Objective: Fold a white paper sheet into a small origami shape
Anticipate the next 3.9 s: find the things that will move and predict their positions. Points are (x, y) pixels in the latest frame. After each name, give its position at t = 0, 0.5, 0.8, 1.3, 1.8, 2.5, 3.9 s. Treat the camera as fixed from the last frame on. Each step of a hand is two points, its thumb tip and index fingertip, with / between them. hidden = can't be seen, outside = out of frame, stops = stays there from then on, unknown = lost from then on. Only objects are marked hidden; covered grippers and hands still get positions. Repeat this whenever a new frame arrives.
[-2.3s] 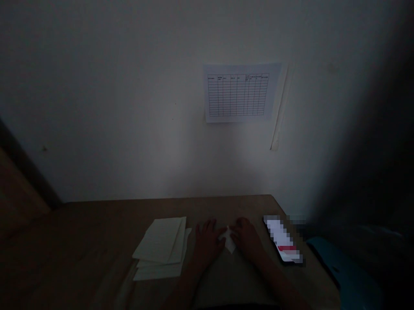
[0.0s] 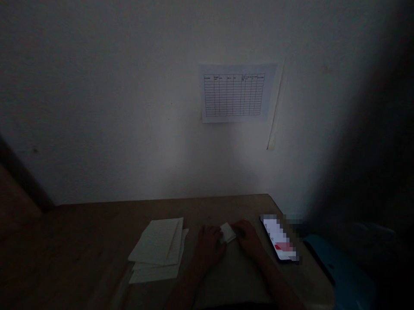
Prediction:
right hand: (240, 236)/(232, 227) (239, 237)/(230, 230) (236, 233)/(231, 231) (234, 232)/(232, 231) (232, 229)/(231, 228) (230, 228)/(229, 225) (228, 227)/(227, 225)

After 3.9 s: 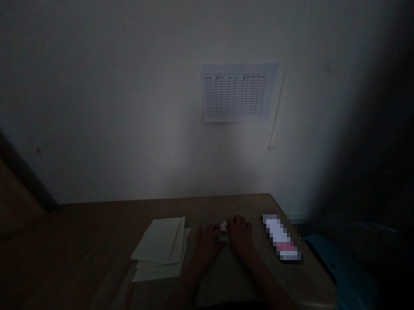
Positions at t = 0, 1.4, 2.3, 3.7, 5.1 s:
right hand: (230, 226)/(229, 224) (231, 226)/(231, 224) (231, 227)/(229, 223) (227, 242)/(230, 227) (230, 235)/(230, 221)

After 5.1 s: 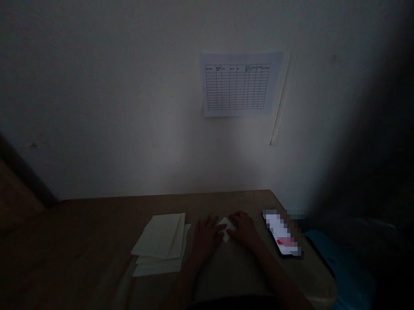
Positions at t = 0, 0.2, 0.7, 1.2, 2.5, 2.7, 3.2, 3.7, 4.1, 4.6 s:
left hand: (221, 235)/(225, 226) (221, 235)/(226, 226) (221, 235)/(225, 226) (221, 235)/(226, 226) (213, 232)/(218, 224) (215, 229)/(218, 225) (215, 228)/(218, 227) (215, 229)/(218, 226) (216, 228)/(218, 227) (216, 229)/(217, 230)
right hand: (230, 231)/(230, 217) (227, 241)/(228, 219) (228, 231)/(229, 220) (232, 220)/(230, 219) (228, 228)/(223, 222) (226, 229)/(222, 226) stops

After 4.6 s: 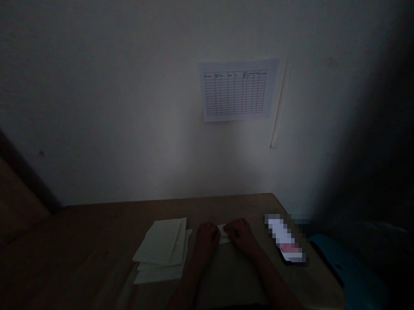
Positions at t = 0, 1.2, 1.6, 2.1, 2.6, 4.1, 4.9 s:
left hand: (218, 234)/(219, 235) (221, 236)/(226, 232) (220, 234)/(224, 231) (220, 235)/(224, 231) (219, 234)/(224, 231) (218, 231)/(218, 223) (215, 229)/(219, 224)
right hand: (230, 234)/(225, 230) (232, 232)/(224, 227) (231, 232)/(224, 227) (234, 236)/(224, 229) (232, 238)/(224, 230) (232, 241)/(225, 227) (236, 244)/(226, 225)

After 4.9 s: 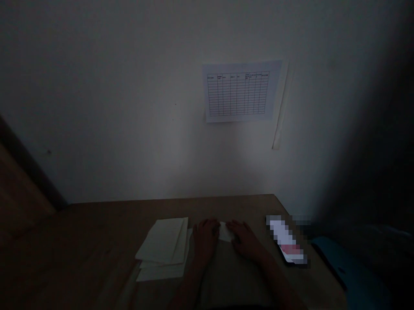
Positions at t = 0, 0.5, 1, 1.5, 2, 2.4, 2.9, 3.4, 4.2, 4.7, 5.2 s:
left hand: (216, 229)/(220, 224) (225, 238)/(221, 224) (217, 231)/(222, 225) (219, 232)/(222, 225) (226, 239)/(222, 226) (227, 239)/(222, 225) (227, 239)/(222, 225) (230, 240)/(222, 225) (218, 233)/(222, 226) stops

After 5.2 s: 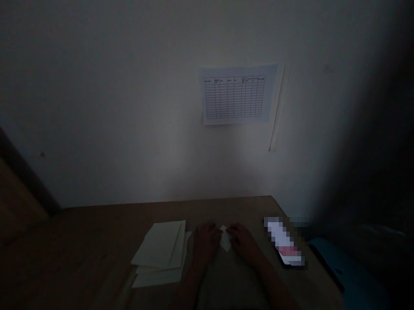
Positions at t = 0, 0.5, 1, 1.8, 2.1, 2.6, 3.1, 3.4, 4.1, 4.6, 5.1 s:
small folded white paper: (224, 238) (225, 238) (225, 240) (226, 239) (228, 239) (233, 227) (225, 235) (227, 237) (226, 238) (225, 239) (223, 240)
left hand: (218, 236)/(221, 232) (220, 238)/(222, 231) (218, 236)/(220, 232) (220, 240)/(221, 228) (222, 239)/(219, 227) (219, 236)/(218, 226) (223, 237)/(223, 232) (220, 239)/(222, 230) (220, 239)/(223, 231) (219, 242)/(222, 231) (218, 249)/(220, 237)
right hand: (233, 241)/(226, 231) (233, 241)/(227, 230) (233, 241)/(225, 231) (231, 239)/(229, 230) (234, 238)/(231, 229) (238, 232)/(234, 230) (233, 243)/(226, 234) (242, 240)/(230, 231) (239, 238)/(230, 235) (235, 236)/(230, 236) (234, 236)/(232, 236)

